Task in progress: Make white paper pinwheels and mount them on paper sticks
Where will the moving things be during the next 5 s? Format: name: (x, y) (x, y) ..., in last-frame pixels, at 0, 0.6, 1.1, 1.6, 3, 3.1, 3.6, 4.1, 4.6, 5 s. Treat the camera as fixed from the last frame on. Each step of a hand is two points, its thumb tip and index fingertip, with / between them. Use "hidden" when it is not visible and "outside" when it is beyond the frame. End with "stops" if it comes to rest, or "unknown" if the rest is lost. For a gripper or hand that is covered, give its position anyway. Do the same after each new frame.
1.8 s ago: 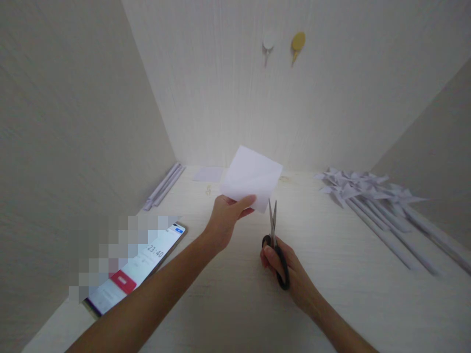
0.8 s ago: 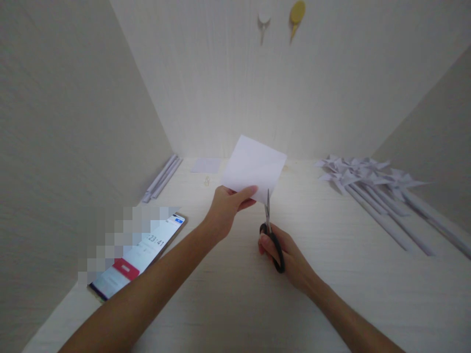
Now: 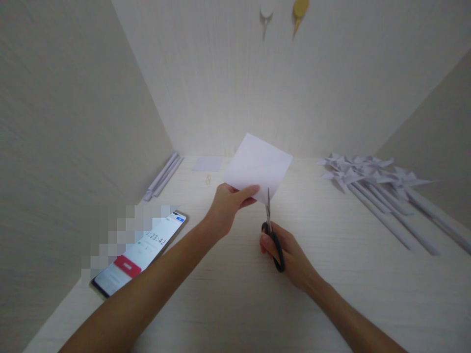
creased white paper square: (257, 169) (259, 168) (259, 167) (259, 167) (265, 176) (264, 177) (263, 177) (263, 179) (261, 184) (273, 197)
black-handled scissors: (269, 227) (269, 227) (268, 226) (268, 225) (271, 225) (270, 225) (270, 225) (270, 225) (278, 221) (304, 213)
left hand: (260, 186)/(259, 181) (261, 188)/(259, 182) (261, 188)/(260, 182) (261, 187)/(260, 182) (266, 196)/(264, 189) (266, 196)/(264, 189) (265, 195)/(262, 188) (248, 176)/(245, 181) (249, 180)/(245, 185) (261, 192)/(256, 196)
right hand: (259, 233)/(268, 245) (257, 236)/(270, 246) (257, 235)/(271, 248) (256, 234)/(269, 248) (258, 232)/(271, 248) (258, 232)/(271, 248) (258, 232)/(273, 247) (258, 234)/(273, 249) (267, 226)/(272, 244) (276, 220)/(279, 225)

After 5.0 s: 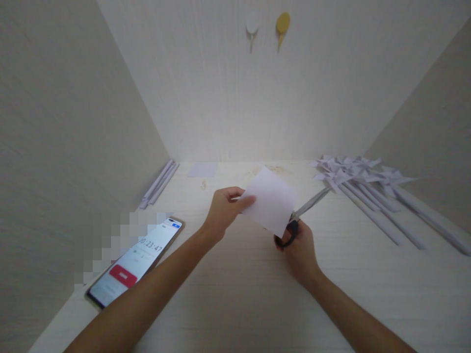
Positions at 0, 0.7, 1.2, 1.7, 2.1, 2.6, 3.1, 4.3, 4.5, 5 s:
creased white paper square: (268, 200) (272, 199) (248, 176) (245, 173) (249, 175) (252, 175) (253, 175) (251, 176) (255, 181) (258, 183)
black-handled scissors: (298, 215) (325, 213) (292, 219) (266, 236) stops
left hand: (256, 196)/(251, 199) (274, 218)/(272, 215) (254, 190)/(250, 180) (252, 189)/(248, 183) (253, 192)/(249, 189) (255, 193)/(251, 189) (256, 193)/(251, 188) (256, 195)/(253, 187) (259, 199)/(256, 191) (261, 202)/(259, 196)
right hand: (272, 222)/(274, 227) (289, 210)/(299, 215) (278, 221)/(274, 239) (253, 241)/(262, 259) (252, 241)/(263, 257) (252, 243)/(264, 257) (252, 241)/(264, 259) stops

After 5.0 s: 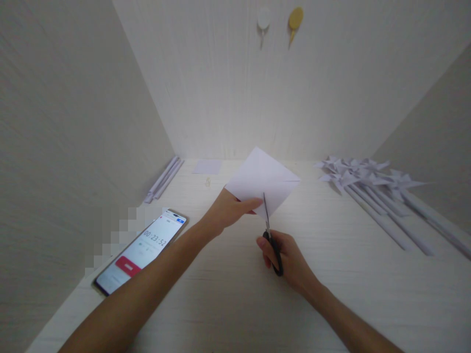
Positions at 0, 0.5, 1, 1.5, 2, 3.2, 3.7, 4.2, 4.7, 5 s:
creased white paper square: (262, 181) (261, 182) (260, 182) (261, 183) (262, 186) (254, 172) stops
left hand: (264, 200)/(262, 194) (263, 201)/(261, 194) (264, 201)/(261, 194) (248, 182)/(246, 184) (260, 204)/(260, 191) (260, 189)/(258, 180) stops

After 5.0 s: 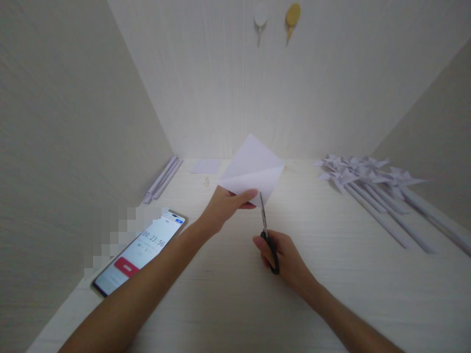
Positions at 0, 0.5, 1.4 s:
creased white paper square: (252, 172) (252, 172) (259, 181)
left hand: (259, 190)/(256, 182) (259, 191)/(256, 183) (265, 200)/(263, 193)

